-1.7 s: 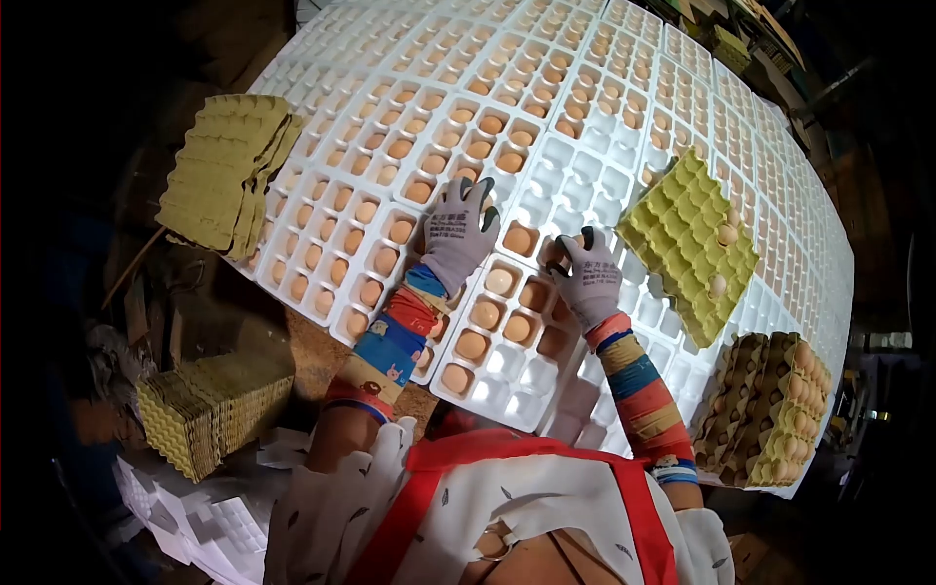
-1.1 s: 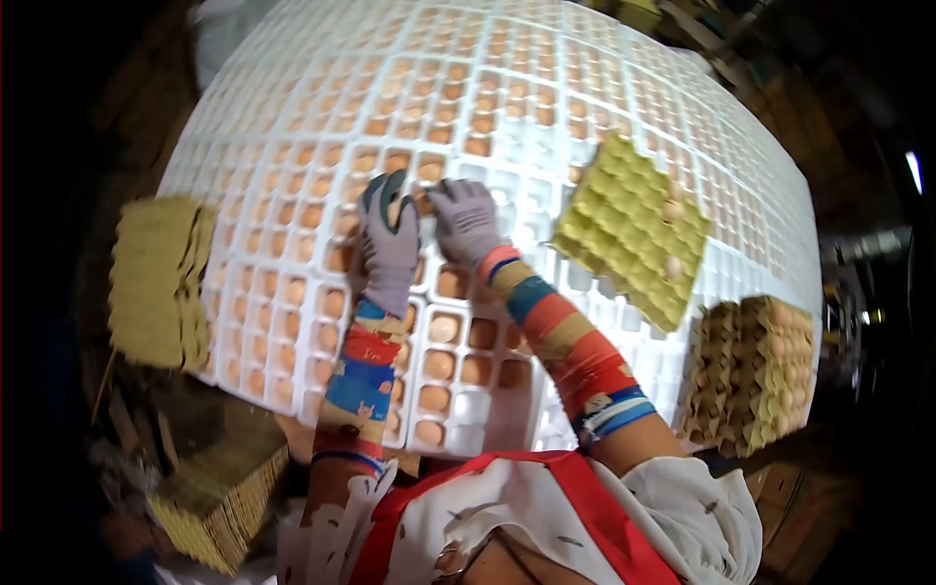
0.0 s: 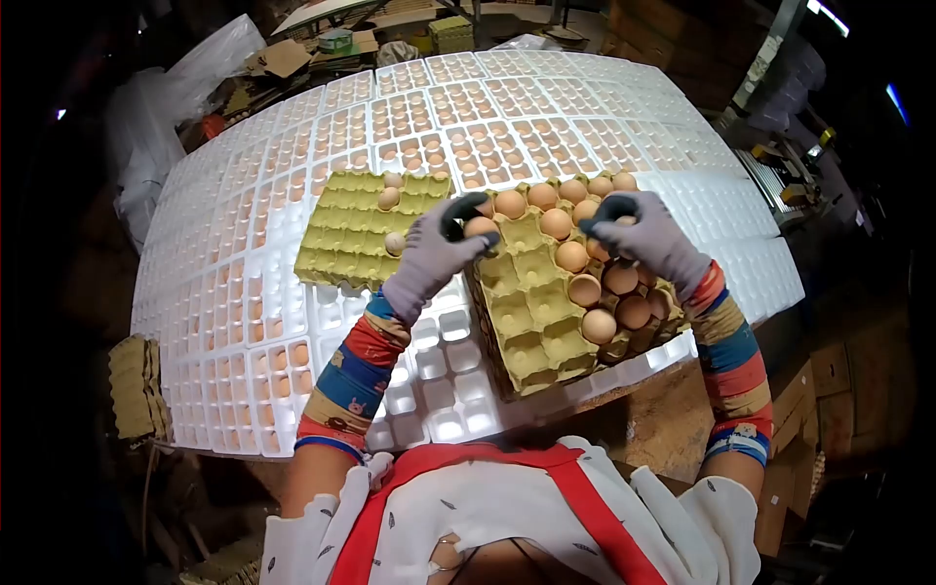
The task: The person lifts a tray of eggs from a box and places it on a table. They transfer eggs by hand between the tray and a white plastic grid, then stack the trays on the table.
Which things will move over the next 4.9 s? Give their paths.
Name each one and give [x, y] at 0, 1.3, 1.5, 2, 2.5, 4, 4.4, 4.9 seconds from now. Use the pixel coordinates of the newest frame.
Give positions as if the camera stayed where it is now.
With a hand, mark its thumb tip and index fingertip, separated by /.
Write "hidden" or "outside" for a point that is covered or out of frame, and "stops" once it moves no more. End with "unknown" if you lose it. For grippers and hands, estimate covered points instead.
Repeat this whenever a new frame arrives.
green pulp tray with three eggs: [369, 230] [369, 230] [369, 230] [369, 230] [369, 230] [205, 371] stops
handful of brown eggs: [480, 231] [430, 205] [349, 276] [239, 268] [261, 302] hidden hidden hidden
handful of brown eggs: [614, 227] [564, 191] [423, 229] [262, 281] [263, 240] hidden hidden hidden
left hand: [478, 229]/[477, 198] [391, 178]/[446, 173] [316, 259]/[359, 248] [245, 273]/[235, 269] [268, 303]/[262, 287] [178, 409]/[169, 401] [192, 326]/[185, 307] [611, 326]/[605, 298]
right hand: [595, 230]/[595, 222] [565, 180]/[535, 164] [409, 201]/[400, 210] [266, 292]/[264, 271] [257, 243]/[260, 232] [212, 365]/[214, 338] [538, 281]/[570, 259] [653, 328]/[650, 291]

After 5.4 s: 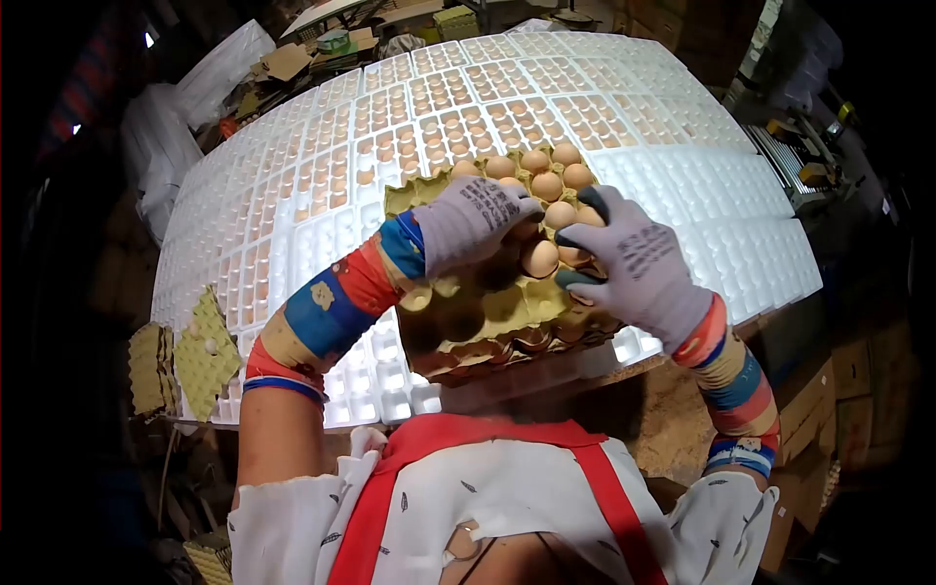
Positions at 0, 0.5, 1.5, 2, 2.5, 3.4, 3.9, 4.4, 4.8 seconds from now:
handful of brown eggs: [519, 219] [502, 192] [265, 286] [241, 293] hidden hidden hidden hidden hidden
handful of brown eggs: [579, 243] [565, 225] [271, 272] [269, 227] hidden hidden hidden hidden hidden
handful of brown eggs: hidden hidden hidden hidden hidden [450, 172] [450, 130] [492, 133] [575, 187]
handful of brown eggs: hidden hidden hidden hidden hidden [497, 166] [530, 160] [582, 174] [613, 147]
left hand: [499, 236]/[531, 210] [503, 212]/[504, 172] [269, 291]/[261, 280] [244, 286]/[244, 271] [286, 219]/[285, 209] [448, 184]/[451, 144] [465, 99]/[473, 104] [518, 121]/[537, 119] [564, 224]/[563, 195]
right hand: [576, 281]/[570, 236] [552, 245]/[562, 201] [267, 285]/[274, 262] [264, 225]/[267, 211] [268, 230]/[269, 211] [493, 176]/[498, 155] [528, 182]/[549, 167] [575, 168]/[608, 167] [613, 111]/[600, 133]

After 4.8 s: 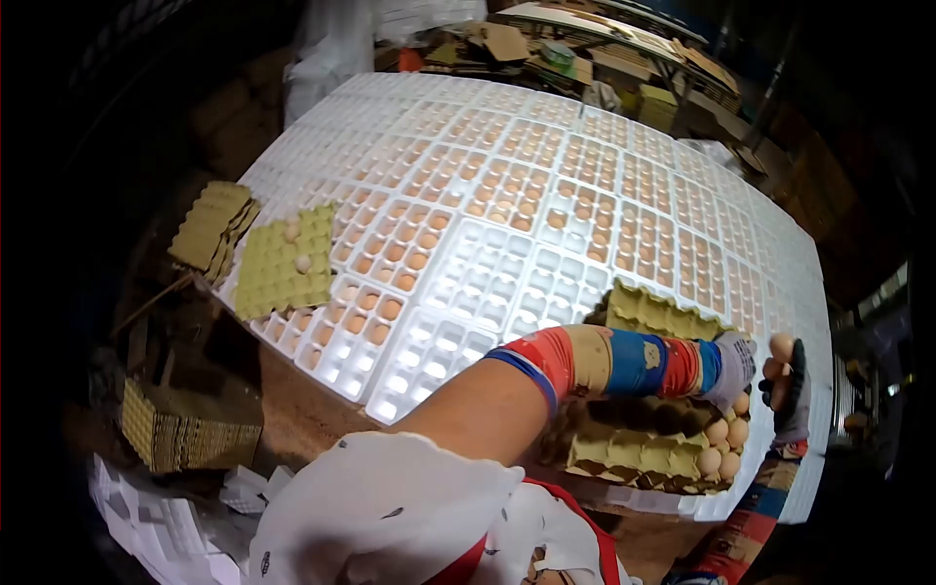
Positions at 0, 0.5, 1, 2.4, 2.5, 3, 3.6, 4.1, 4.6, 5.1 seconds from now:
handful of brown eggs: [743, 383] [448, 245] [445, 181] [512, 240] [511, 240] hidden hidden hidden hidden hidden
handful of brown eggs: [780, 369] [589, 239] [566, 202] hidden hidden hidden hidden hidden hidden hidden
handful of brown eggs: hidden hidden hidden hidden hidden [744, 343] [769, 333] [727, 430] [651, 392] [547, 337]
handful of brown eggs: hidden hidden hidden hidden hidden [738, 427] [742, 437] [743, 458] [780, 428] [703, 430]
left hand: [721, 406]/[729, 380] [442, 221]/[465, 229] [457, 188]/[455, 178] [507, 252]/[512, 232] [504, 249]/[516, 236] [628, 287]/[643, 261] [773, 323]/[771, 318] [735, 436]/[736, 413] [698, 473]/[704, 442] [531, 349]/[543, 320]
right hand: [797, 346]/[777, 350] [596, 210]/[583, 226] [557, 200]/[577, 208] [524, 246]/[535, 234] [482, 275]/[496, 257] [740, 399]/[763, 401] [741, 448]/[752, 419] [731, 484]/[748, 450] [792, 429]/[783, 412] [714, 439]/[717, 379]

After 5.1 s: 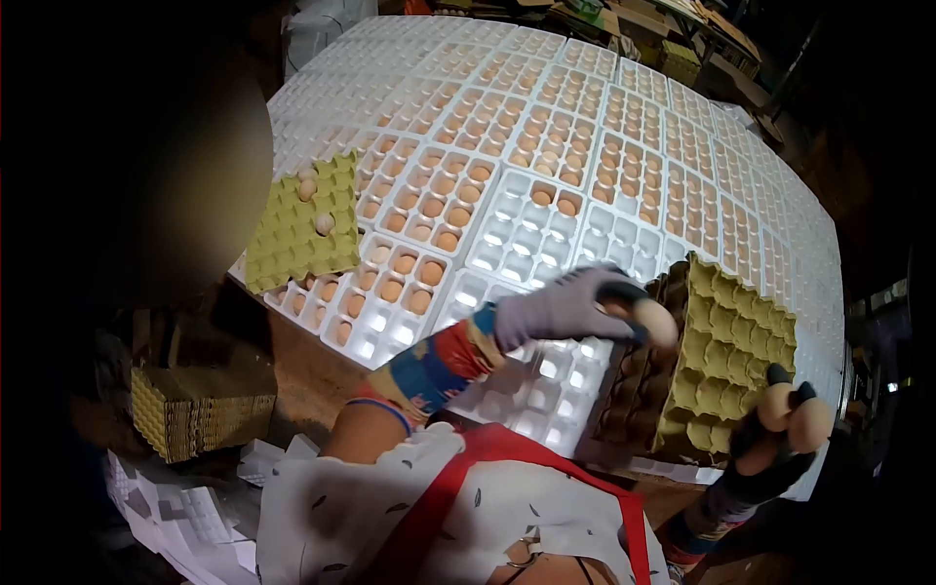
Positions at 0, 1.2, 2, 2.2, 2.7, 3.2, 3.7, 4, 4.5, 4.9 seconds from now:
yellow-green pulp egg tray: [731, 358] [731, 358] [740, 359] [703, 267] [183, 216] [189, 178] [206, 184] stops
handful of brown eggs: [646, 320] [524, 221] hidden hidden hidden hidden hidden hidden hidden hidden
handful of brown eggs: [787, 421] [595, 214] hidden hidden hidden hidden hidden hidden hidden hidden
handful of brown eggs: hidden hidden hidden hidden hidden hidden hidden hidden [691, 375] [667, 317]
handful of brown eggs: hidden hidden hidden hidden hidden hidden hidden hidden [742, 362] [770, 340]
left hand: [631, 333]/[636, 298] [525, 229]/[530, 208] [682, 392]/[679, 328] [596, 284]/[582, 257] [173, 272]/[181, 266] [169, 221]/[172, 222] [196, 202]/[194, 200] [292, 179]/[291, 163] [678, 397]/[701, 376] [673, 300]/[683, 297]
right hand: [797, 431]/[799, 374] [605, 209]/[611, 190] [793, 390]/[798, 380] [807, 395]/[809, 368] [663, 339]/[677, 320] [641, 300]/[650, 286] [681, 330]/[692, 301] [780, 381]/[785, 378] [743, 363]/[750, 350] [767, 336]/[762, 323]

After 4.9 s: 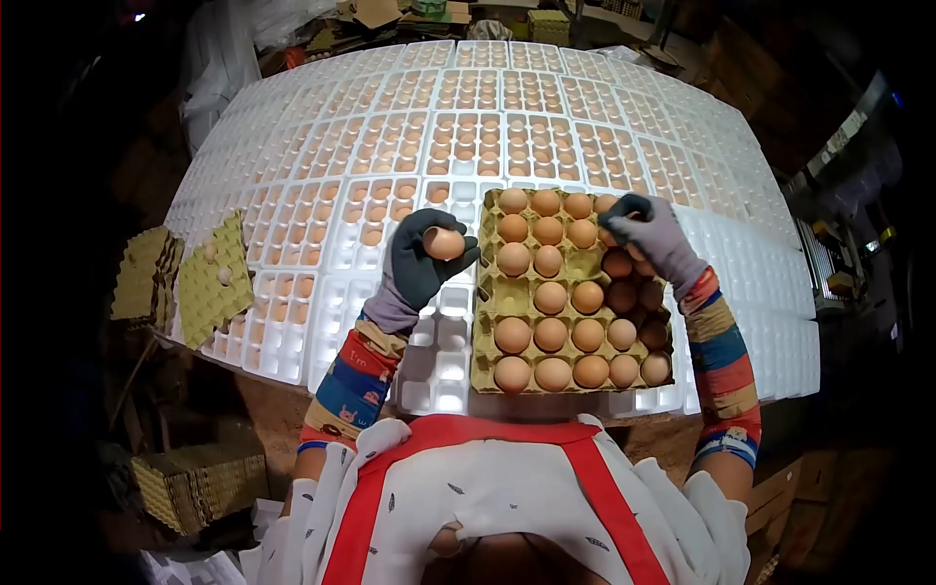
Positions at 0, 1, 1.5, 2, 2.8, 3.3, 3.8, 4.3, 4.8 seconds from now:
handful of brown eggs: [443, 243] [448, 206] [405, 243] [421, 206] [450, 212] [457, 210] hidden hidden hidden
handful of brown eggs: [620, 227] [542, 222] [479, 149] [463, 164] [481, 153] hidden hidden hidden hidden
handful of brown eggs: hidden hidden hidden hidden hidden hidden [547, 202] [517, 336] [553, 334]
handful of brown eggs: hidden hidden hidden hidden hidden [522, 177] [550, 252] [551, 294] [655, 260]
left hand: [434, 225]/[459, 219] [435, 193]/[459, 188] [388, 225]/[413, 227] [424, 214]/[415, 194] [467, 226]/[462, 202] [467, 214]/[456, 181] [547, 217]/[551, 187] [509, 349]/[515, 313] [546, 351]/[562, 309]
right hand: [608, 223]/[605, 214] [553, 241]/[549, 212] [472, 144]/[479, 142] [466, 176]/[465, 166] [474, 169]/[483, 159] [534, 184]/[529, 168] [560, 262]/[564, 239] [562, 308]/[562, 280] [654, 269]/[652, 213]

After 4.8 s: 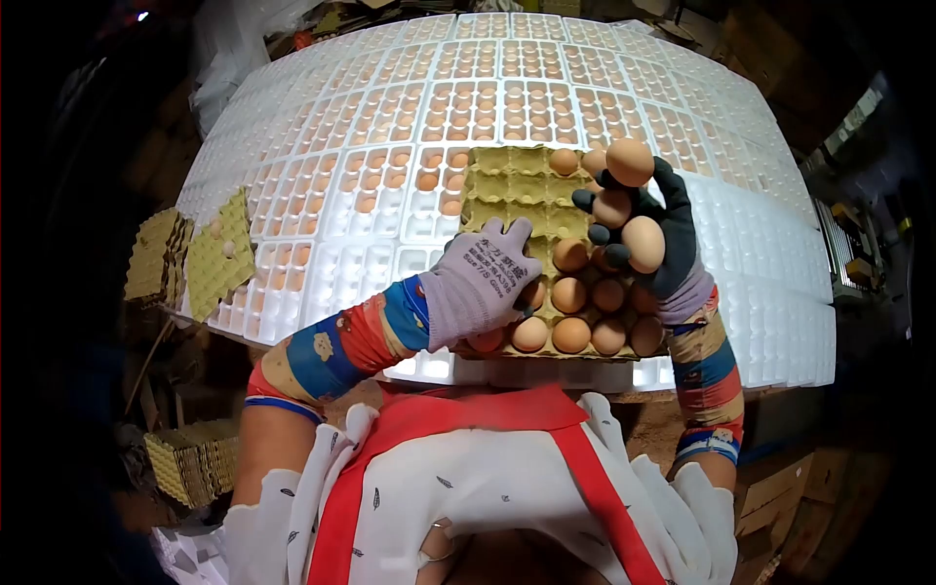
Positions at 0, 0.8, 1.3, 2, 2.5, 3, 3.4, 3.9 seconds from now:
handful of brown eggs: [526, 292] [311, 258] [338, 208] hidden hidden hidden hidden hidden
handful of brown eggs: [627, 205] [350, 296] [366, 195] hidden hidden hidden hidden hidden
handful of brown eggs: hidden [483, 334] [483, 334] [483, 334] [483, 334] [476, 221] [564, 269] [567, 216]
handful of brown eggs: hidden [516, 332] [516, 332] [516, 332] [522, 338] [579, 332] [652, 338] [666, 325]
left hand: [518, 311]/[536, 266] [311, 252]/[324, 240] [345, 201]/[347, 191] [418, 194]/[424, 175] [436, 280]/[451, 225] [455, 212]/[493, 199] [570, 280]/[583, 250] [546, 231]/[548, 209]
right hand: [624, 213]/[624, 154] [372, 260]/[341, 274] [354, 205]/[370, 192] [354, 274]/[365, 245] [515, 365]/[535, 325] [574, 370]/[568, 330] [628, 367]/[639, 319] [696, 307]/[648, 288]

